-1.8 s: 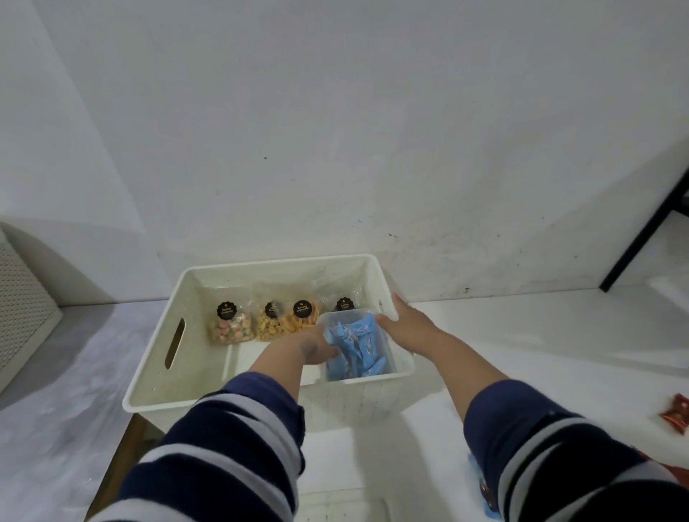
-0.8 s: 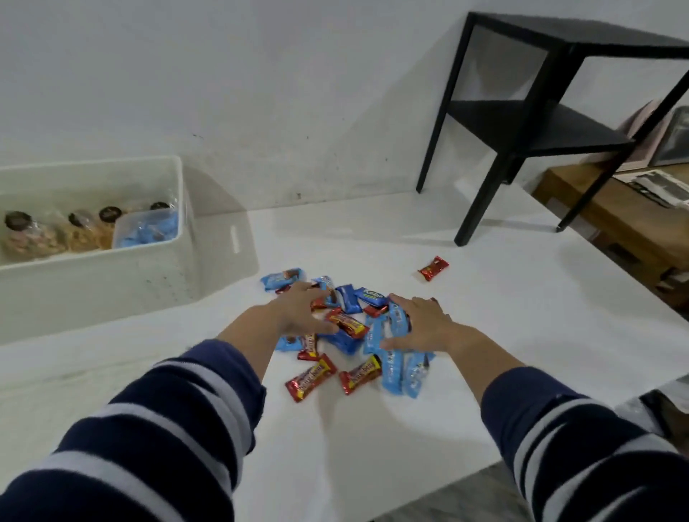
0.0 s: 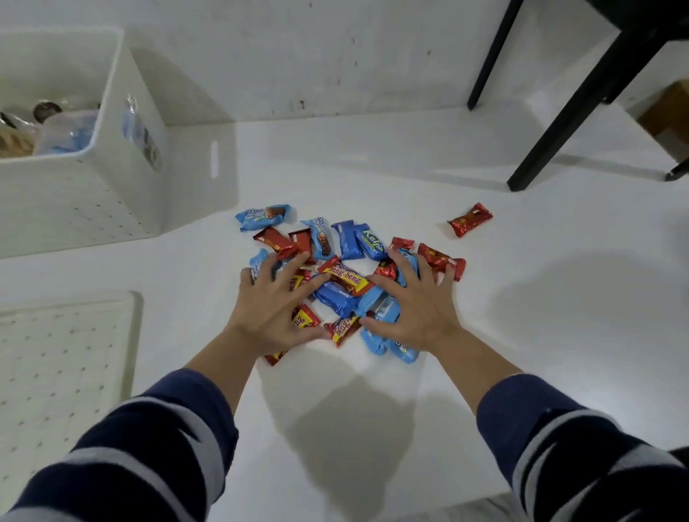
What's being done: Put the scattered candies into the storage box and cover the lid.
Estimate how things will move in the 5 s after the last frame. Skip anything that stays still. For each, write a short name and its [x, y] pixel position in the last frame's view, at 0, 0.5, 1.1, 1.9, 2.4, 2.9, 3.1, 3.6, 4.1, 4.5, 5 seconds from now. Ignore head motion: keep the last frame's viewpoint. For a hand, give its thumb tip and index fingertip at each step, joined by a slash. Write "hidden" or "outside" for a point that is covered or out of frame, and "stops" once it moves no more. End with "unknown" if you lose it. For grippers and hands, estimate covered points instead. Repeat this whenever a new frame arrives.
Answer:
handful of dark blue and red candies: [299, 298] [309, 298] [289, 290] outside outside outside outside outside stops
handful of light blue candies: [388, 314] [381, 311] [380, 292] [118, 110] outside outside outside [6, 170] [6, 170] hidden hidden
red wrapped candy: [301, 243] [290, 264] [215, 239] [69, 191] [76, 265] [76, 265] [76, 265] [76, 265] [76, 265] [76, 265] [177, 249]
left hand: [332, 330]/[326, 272] [317, 324]/[315, 299] [304, 287]/[303, 264] outside outside outside outside outside [6, 173]/[33, 180] [116, 281]/[135, 268] [218, 268]/[209, 250]
right hand: [362, 318]/[368, 277] [368, 307]/[375, 296] [371, 287]/[381, 281] [73, 84]/[101, 85] outside outside outside outside [74, 159]/[115, 145] [252, 270]/[268, 258] [363, 269]/[363, 264]

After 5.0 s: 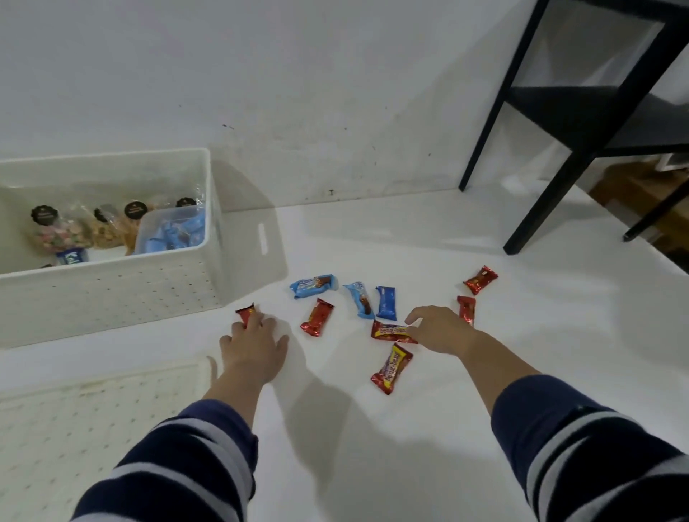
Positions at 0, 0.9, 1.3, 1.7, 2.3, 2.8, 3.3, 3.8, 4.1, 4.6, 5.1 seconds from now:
red wrapped candy: [248, 317] [282, 317] [297, 317] [289, 337] [275, 345] [266, 367] hidden hidden hidden hidden hidden
handful of light blue and red candies: [327, 299] [346, 292] [346, 304] [343, 322] [341, 326] [337, 338] [288, 331] [160, 239] [38, 218] outside [19, 225]
handful of red, yellow and blue candies: [394, 335] [394, 335] [399, 326] [385, 342] [376, 350] [366, 360] [352, 349] [254, 236] [150, 203] outside [46, 218]
left hand: [284, 332]/[271, 317] [374, 302]/[347, 278] [365, 318]/[343, 290] [356, 329]/[340, 309] [338, 338]/[331, 320] [332, 350]/[326, 324] [283, 339]/[268, 305] [158, 256]/[124, 211] [28, 228]/outside outside [16, 230]/[9, 203]
right hand: [408, 326]/[404, 322] [445, 292]/[448, 280] [380, 330]/[383, 297] [366, 367]/[374, 317] [366, 363]/[376, 349] [357, 374]/[373, 365] [342, 360]/[355, 345] [240, 242]/[251, 218] [135, 208]/[150, 177] outside [21, 202]/[58, 201]

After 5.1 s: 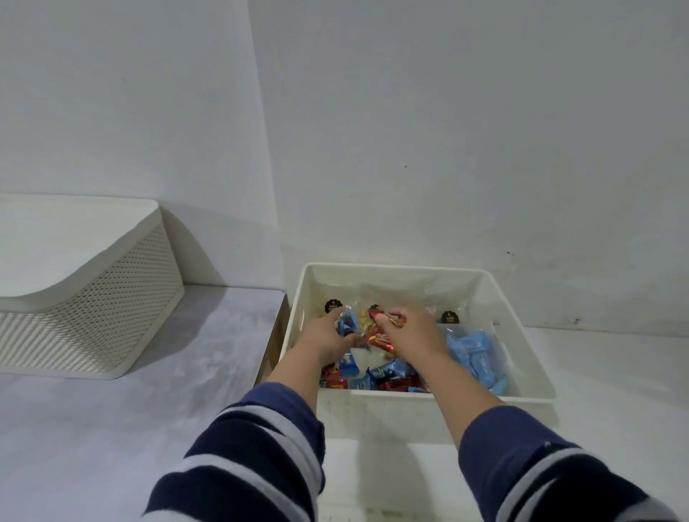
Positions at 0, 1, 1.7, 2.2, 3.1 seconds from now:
white perforated box lid: [388, 514] [388, 514] outside [389, 362] [400, 323]
left hand: [359, 334]/[344, 304] outside/[302, 491] outside [299, 401]/[257, 364] [326, 304]/[301, 284]
right hand: [377, 314]/[386, 311] outside/[496, 519] outside [515, 401]/[542, 368] [486, 311]/[491, 291]

